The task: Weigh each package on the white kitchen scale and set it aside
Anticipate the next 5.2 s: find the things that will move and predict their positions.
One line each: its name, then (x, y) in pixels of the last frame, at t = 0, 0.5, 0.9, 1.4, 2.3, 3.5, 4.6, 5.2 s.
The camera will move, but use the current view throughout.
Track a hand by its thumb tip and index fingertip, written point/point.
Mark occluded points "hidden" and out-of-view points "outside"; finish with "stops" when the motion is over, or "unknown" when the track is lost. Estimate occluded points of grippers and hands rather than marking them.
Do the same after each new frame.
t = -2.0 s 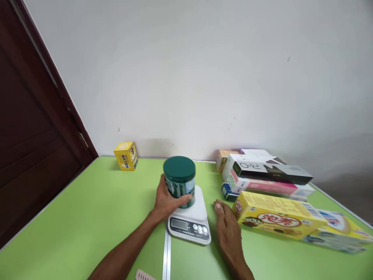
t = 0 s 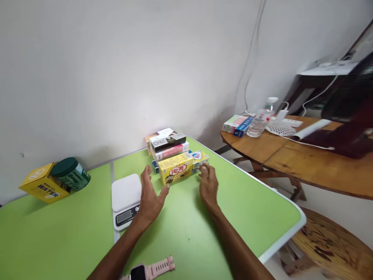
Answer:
yellow snack box with red logo: (176, 168) (175, 163) (130, 180) (125, 184) (58, 206) (37, 202) stops
yellow and white soap pack: (199, 160) (199, 160) (199, 160) (199, 160) (199, 160) (199, 160) (196, 159) (193, 188)
left hand: (164, 183)/(148, 165) (169, 173)/(161, 164) (125, 192)/(119, 180) (119, 198)/(107, 184) (48, 217)/(50, 210) (51, 224)/(31, 223) unknown
right hand: (205, 167)/(201, 165) (200, 168)/(191, 160) (158, 189)/(152, 177) (154, 185)/(152, 181) (74, 214)/(84, 195) (115, 208)/(113, 197) (205, 154)/(200, 151) (202, 199)/(196, 174)

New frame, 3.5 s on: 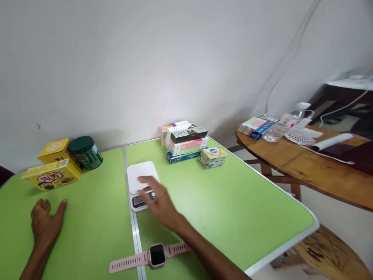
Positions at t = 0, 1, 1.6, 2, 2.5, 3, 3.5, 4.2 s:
yellow and white soap pack: (213, 157) (211, 154) (208, 181) (210, 195) (159, 174) (144, 174) stops
right hand: (140, 191)/(136, 180) (226, 150)/(218, 146) (223, 193)/(215, 169) (221, 209)/(214, 189) (169, 187)/(168, 172) (152, 182)/(151, 166) (172, 165)/(164, 166) (151, 182)/(150, 167)

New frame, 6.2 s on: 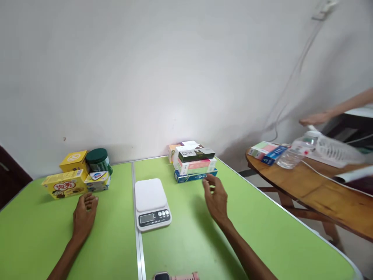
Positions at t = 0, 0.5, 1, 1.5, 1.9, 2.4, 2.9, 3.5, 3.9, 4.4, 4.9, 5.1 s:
black and white R&O box: (196, 155) (196, 155) (198, 153) (200, 156) (200, 155) (157, 187) (147, 197) (148, 196) (148, 197) (104, 201) (69, 208) (70, 208)
left hand: (99, 196)/(93, 194) (182, 172)/(171, 159) (197, 166)/(185, 157) (195, 161)/(184, 151) (193, 160)/(186, 153) (145, 192)/(141, 183) (130, 199)/(123, 188) (131, 201)/(122, 192) (139, 214)/(125, 202) (90, 210)/(83, 203) (58, 216)/(47, 215) (56, 214)/(36, 216)
right hand: (201, 179)/(202, 175) (225, 167)/(220, 163) (224, 164)/(213, 164) (232, 161)/(222, 157) (215, 159)/(216, 151) (175, 190)/(173, 177) (174, 193)/(171, 188) (173, 196)/(170, 189) (172, 199)/(168, 192) (124, 203)/(127, 194) (79, 211)/(89, 201) (80, 219)/(91, 201)

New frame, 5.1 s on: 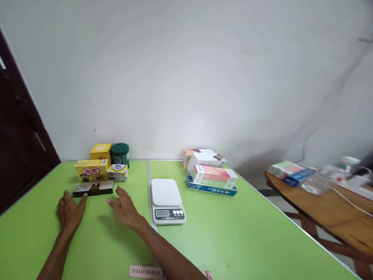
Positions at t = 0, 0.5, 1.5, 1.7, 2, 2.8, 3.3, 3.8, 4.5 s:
pink toothpaste box: (214, 174) (214, 174) (177, 180) (165, 189) (164, 189) (166, 192) (104, 185) (94, 183) (89, 181)
left hand: (85, 192)/(68, 191) (158, 184)/(145, 169) (169, 189)/(158, 177) (155, 197)/(145, 186) (140, 193)/(135, 185) (157, 207)/(143, 188) (89, 187)/(77, 182) (84, 185)/(67, 183) (154, 189)/(138, 172)
right hand: (107, 200)/(115, 187) (251, 184)/(246, 179) (204, 187)/(198, 177) (190, 192)/(183, 184) (201, 192)/(190, 188) (186, 200)/(183, 189) (122, 190)/(125, 181) (105, 187)/(111, 177) (241, 192)/(241, 189)

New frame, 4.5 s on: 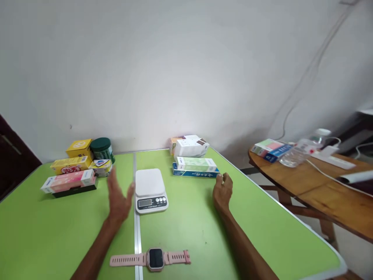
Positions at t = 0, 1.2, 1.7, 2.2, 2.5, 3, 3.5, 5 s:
light green toothpaste box: (196, 164) (157, 174) (148, 183) (148, 183) (148, 183) (148, 183) (149, 183) (66, 177)
left hand: (132, 182)/(115, 167) (144, 183)/(134, 173) (122, 188)/(120, 182) (125, 190)/(124, 184) (127, 191)/(126, 184) (129, 192)/(128, 185) (131, 194)/(127, 182) (56, 185)/(31, 189)
right hand: (219, 174)/(221, 171) (180, 178)/(175, 169) (181, 178)/(173, 179) (182, 178)/(172, 181) (183, 180)/(172, 182) (182, 180)/(172, 183) (177, 182)/(170, 178) (92, 191)/(98, 174)

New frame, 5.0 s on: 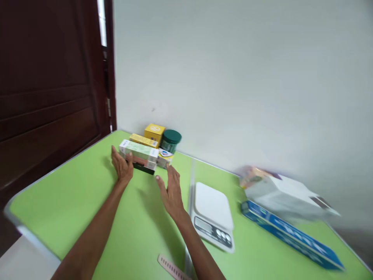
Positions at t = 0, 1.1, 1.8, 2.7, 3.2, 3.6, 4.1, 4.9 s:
blue toothpaste box: (290, 234) (303, 233) (220, 200) (225, 203) (181, 171) (143, 143) (143, 141) (161, 147)
left hand: (131, 152)/(114, 146) (295, 216)/(258, 199) (190, 190)/(177, 175) (195, 199)/(185, 181) (155, 163)/(148, 156) (124, 137)/(121, 138) (124, 136)/(117, 133) (271, 207)/(251, 180)
right hand: (160, 177)/(167, 163) outside/(350, 255) (280, 235)/(263, 218) (269, 235)/(254, 216) (211, 195)/(207, 181) (161, 155)/(162, 148) (160, 158)/(165, 148) (344, 238)/(332, 229)

